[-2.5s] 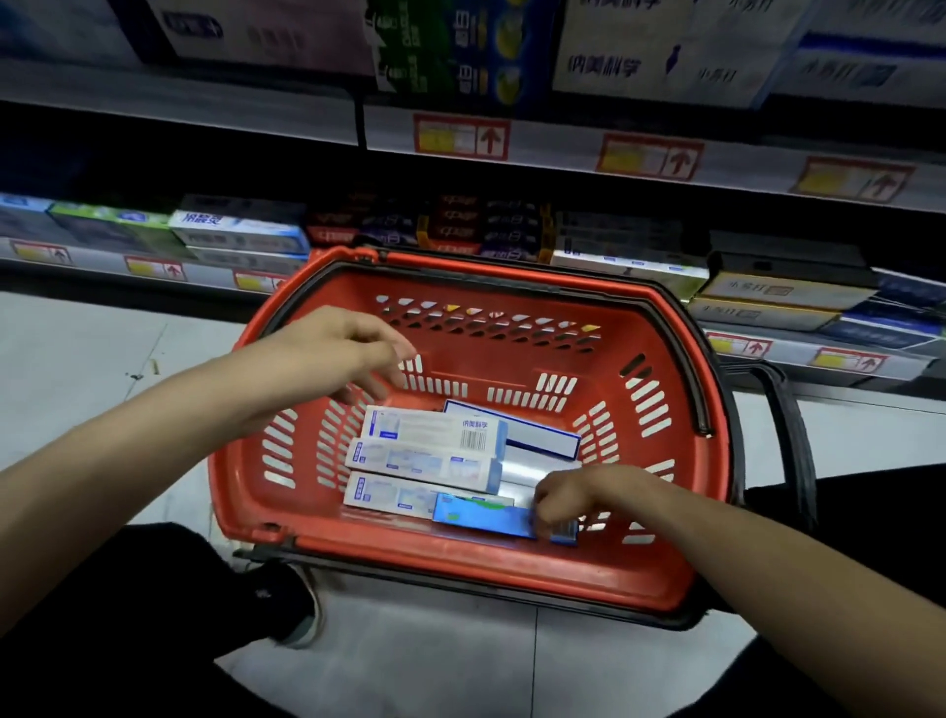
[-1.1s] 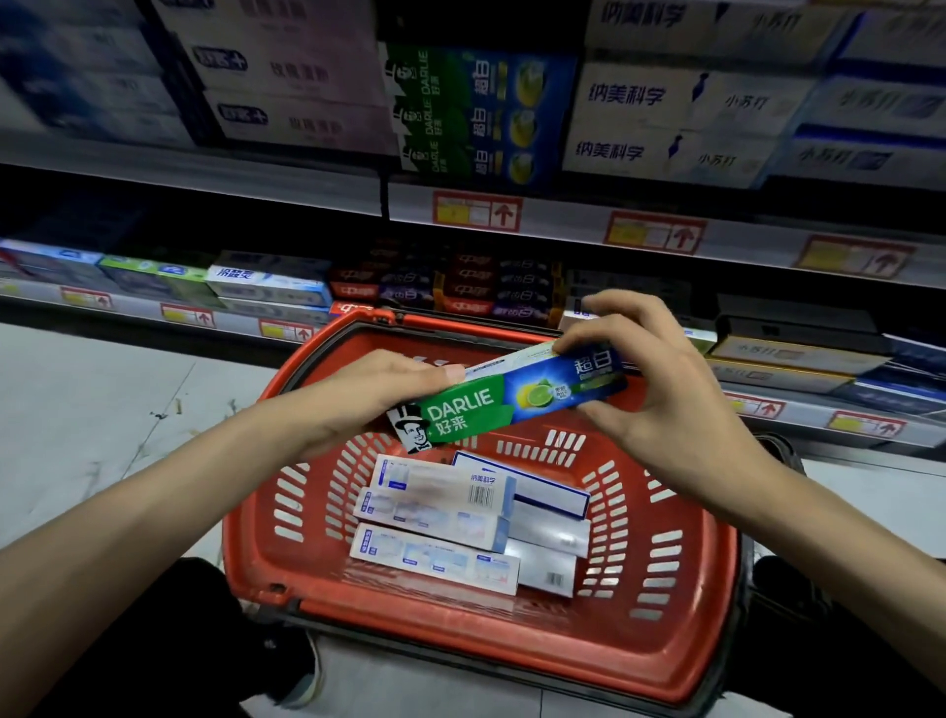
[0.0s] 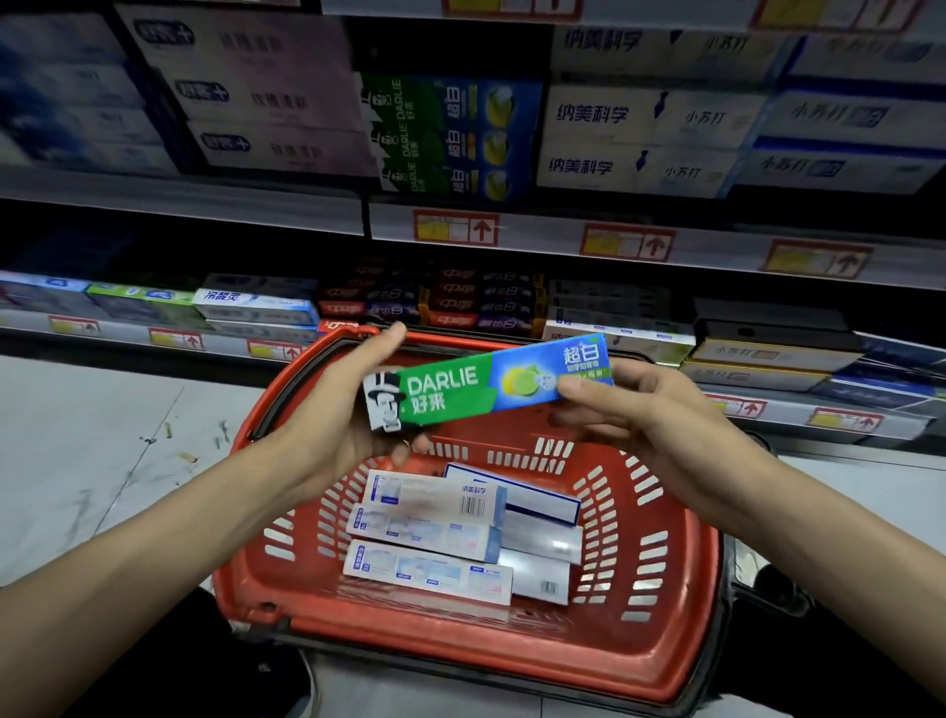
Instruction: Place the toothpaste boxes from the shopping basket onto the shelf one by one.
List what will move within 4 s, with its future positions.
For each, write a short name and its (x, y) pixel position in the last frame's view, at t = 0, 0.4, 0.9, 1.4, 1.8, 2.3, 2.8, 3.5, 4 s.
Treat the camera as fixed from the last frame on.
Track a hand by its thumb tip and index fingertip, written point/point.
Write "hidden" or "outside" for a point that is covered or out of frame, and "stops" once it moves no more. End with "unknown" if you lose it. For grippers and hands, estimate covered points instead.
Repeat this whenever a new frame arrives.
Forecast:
green and blue Darlie toothpaste box: (488, 383) (501, 326) (462, 193) (455, 68) (442, 67) (428, 44) (441, 49) stops
left hand: (413, 331)/(451, 389) (380, 309)/(401, 317) (330, 194)/(340, 187) (333, 85)/(328, 64) (330, 89)/(324, 59) (335, 45)/(332, 26) (340, 80)/(340, 49) (323, 124)/(321, 102) (335, 101)/(325, 54)
right hand: (565, 392)/(552, 379) (574, 343)/(554, 354) (542, 210)/(543, 209) (533, 85)/(564, 45) (521, 97)/(556, 46) (532, 53)/(542, 51) (533, 79)/(540, 73) (536, 132)/(573, 93) (527, 93)/(539, 56)

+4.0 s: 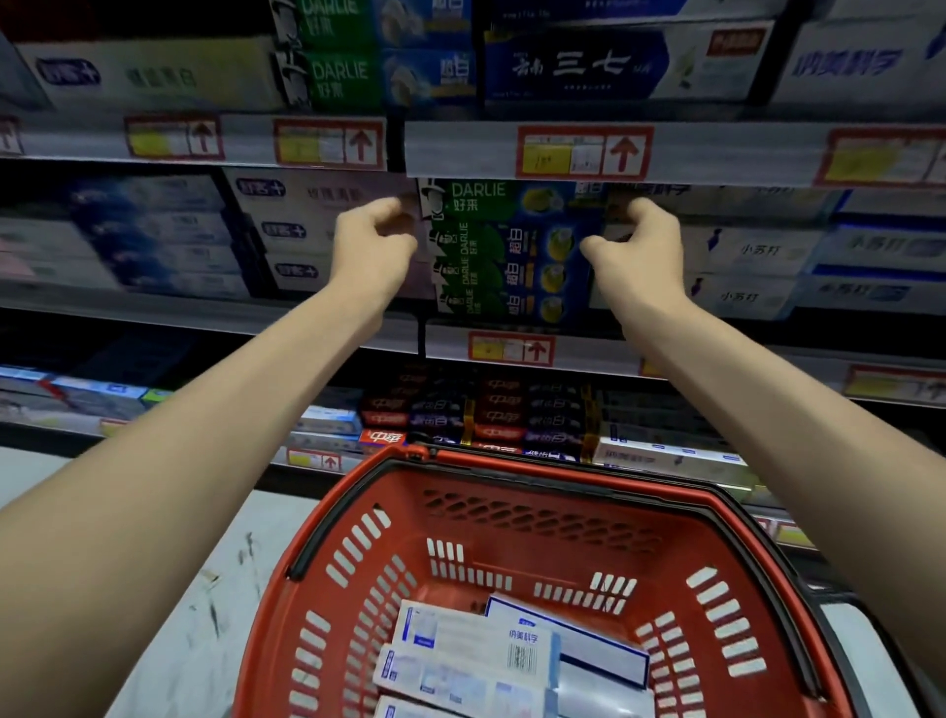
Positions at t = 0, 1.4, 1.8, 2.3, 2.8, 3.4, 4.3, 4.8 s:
green and blue Darlie toothpaste box: (514, 198) (491, 235) (513, 216) (504, 197) (508, 199) stops
left hand: (406, 241)/(400, 203) (388, 224)/(392, 213) (408, 220)/(407, 209) (421, 202)/(418, 195) (421, 219)/(412, 201) (408, 304)/(425, 303) (512, 560)/(506, 568) (492, 681)/(473, 645)
right hand: (591, 235)/(601, 204) (587, 212)/(585, 231) (591, 223)/(605, 206) (598, 214)/(614, 208) (594, 220)/(612, 219) (637, 312)/(662, 265) outside/(669, 647) outside

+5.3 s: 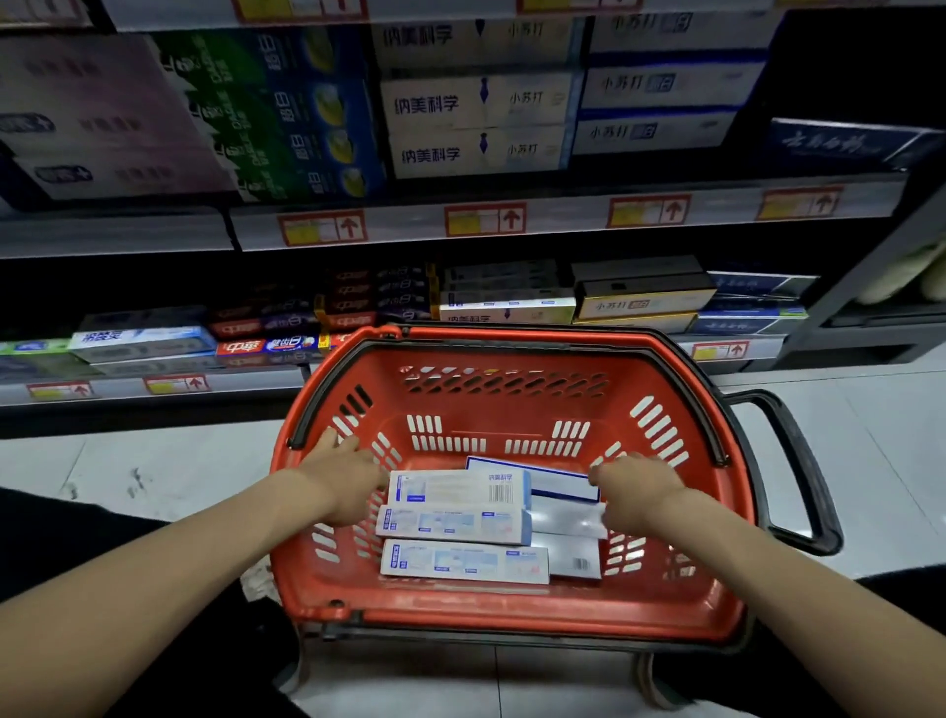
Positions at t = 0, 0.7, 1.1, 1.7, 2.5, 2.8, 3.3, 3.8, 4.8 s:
white and light blue Namei toothpaste box: (458, 487) (440, 451) (490, 369) (525, 350) (516, 288) (514, 238) (500, 144) (480, 154) (482, 166)
left hand: (367, 499)/(382, 482) (385, 455)/(387, 458) (405, 378)/(427, 431) (416, 367)/(435, 377) (386, 303)/(413, 291) (385, 261)/(389, 255) (392, 174)/(391, 157) (382, 201)/(389, 161) (466, 358)/(486, 369)
right hand: (609, 508)/(602, 487) (477, 462)/(507, 458) (589, 405)/(573, 357) (619, 409)/(644, 319) (612, 318)/(631, 280) (608, 263)/(628, 227) (584, 165)/(592, 129) (548, 178)/(563, 162) (553, 442)/(550, 416)

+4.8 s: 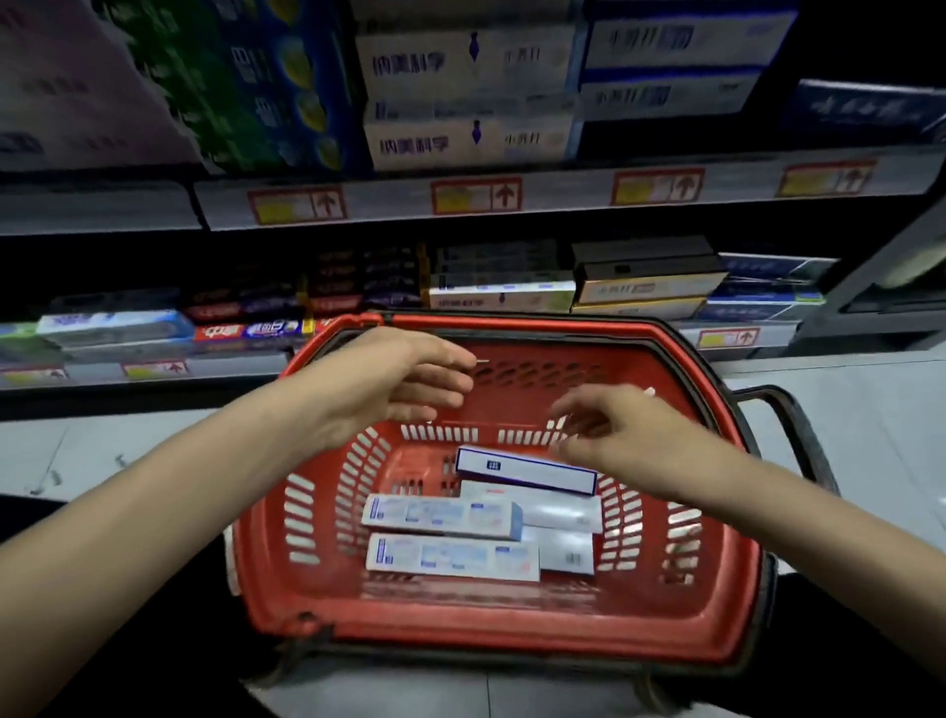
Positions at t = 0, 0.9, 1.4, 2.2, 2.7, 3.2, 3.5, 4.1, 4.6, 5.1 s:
white and light blue Namei toothpaste box: (442, 517) (435, 516) (460, 464) (544, 350) (540, 308) (548, 314) (535, 299) (533, 284) (501, 183) (500, 93)
left hand: (450, 354)/(473, 366) (409, 342)/(435, 348) (391, 319)/(416, 325) (413, 361)/(424, 370) (402, 272)/(453, 327) (413, 298)/(446, 276) (404, 277)/(428, 270) (380, 257)/(418, 284) (342, 183)/(382, 188) (359, 93)/(364, 88)
right hand: (545, 447)/(543, 417) (498, 546)/(491, 498) (488, 455)/(511, 459) (604, 303)/(606, 356) (653, 281)/(619, 330) (645, 337)/(634, 278) (650, 316)/(635, 281) (675, 235)/(632, 295) (612, 200)/(636, 174) (594, 100)/(610, 59)

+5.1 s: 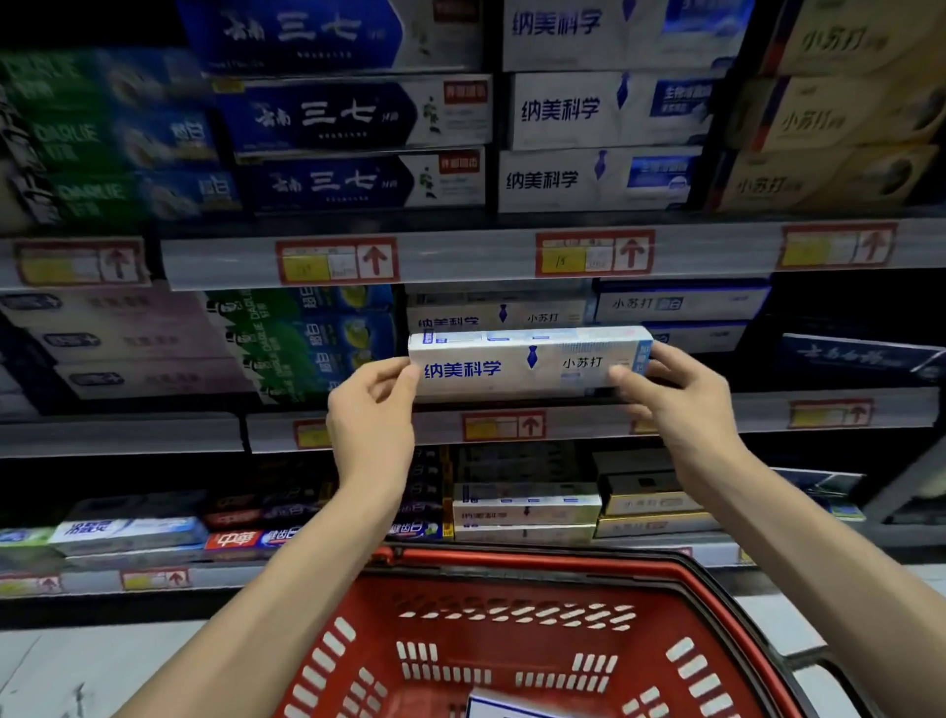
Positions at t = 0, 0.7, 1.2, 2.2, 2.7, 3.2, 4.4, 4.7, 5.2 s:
white and light blue Namei toothpaste box: (529, 364) (507, 333) stops
white and light blue Namei toothpaste box: outside outside outside outside outside outside (498, 570) (519, 566) (637, 630)
left hand: (409, 365)/(414, 358) (404, 389)/(402, 348) (442, 517)/(470, 507) outside outside outside (525, 665)/(525, 581) (501, 642)/(503, 597) (458, 644)/(473, 627)
right hand: (611, 369)/(621, 337) (591, 368)/(613, 332) (608, 587)/(607, 533) (624, 710)/(608, 646) (605, 690)/(595, 620) (590, 676)/(580, 609) (600, 565)/(578, 584) (622, 560)/(609, 564) (639, 581)/(680, 533)

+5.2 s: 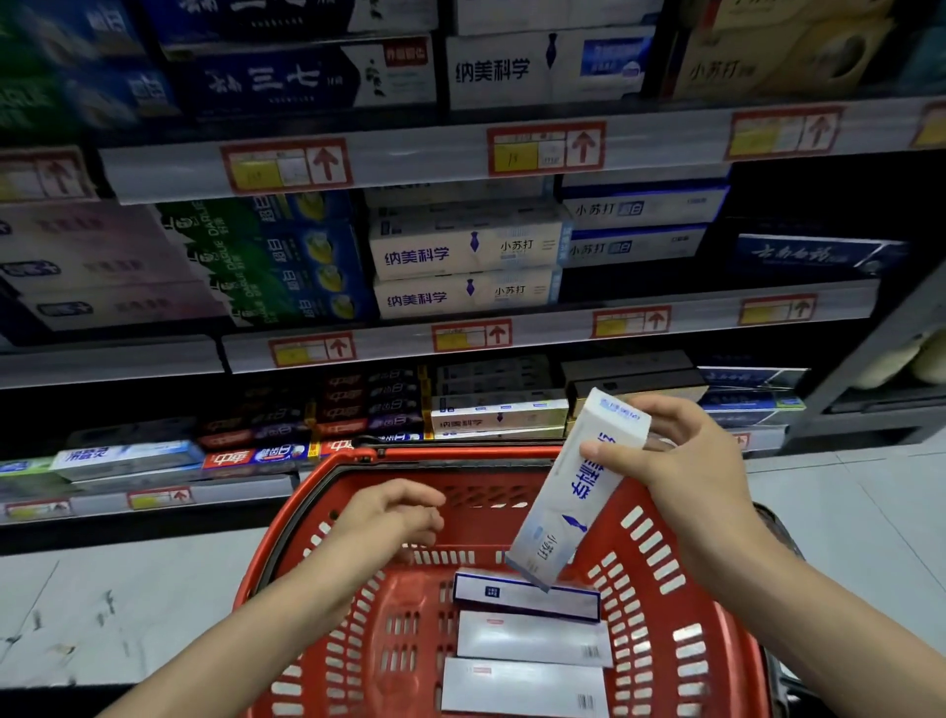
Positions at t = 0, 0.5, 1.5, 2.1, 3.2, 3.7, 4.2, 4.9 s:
white and light blue Namei toothpaste box: (579, 486) (520, 533) (513, 315) (475, 223) (464, 205) stops
white toothpaste box with dark blue edges: (526, 595) (526, 595) (526, 595) (526, 595) (526, 595) (526, 595) (526, 595) (554, 589)
left hand: (432, 516)/(446, 503) (515, 533)/(507, 466) (387, 327)/(409, 314) (363, 235)/(348, 221) (418, 291)/(445, 290) (483, 428)/(514, 436) (496, 538)/(497, 550) (497, 544)/(501, 557)
right hand: (584, 449)/(623, 409) (511, 534)/(503, 448) (602, 339)/(600, 307) (554, 229)/(563, 202) (568, 317)/(604, 265) (572, 558)/(581, 513) (661, 701)/(648, 652) (632, 612)/(603, 570)

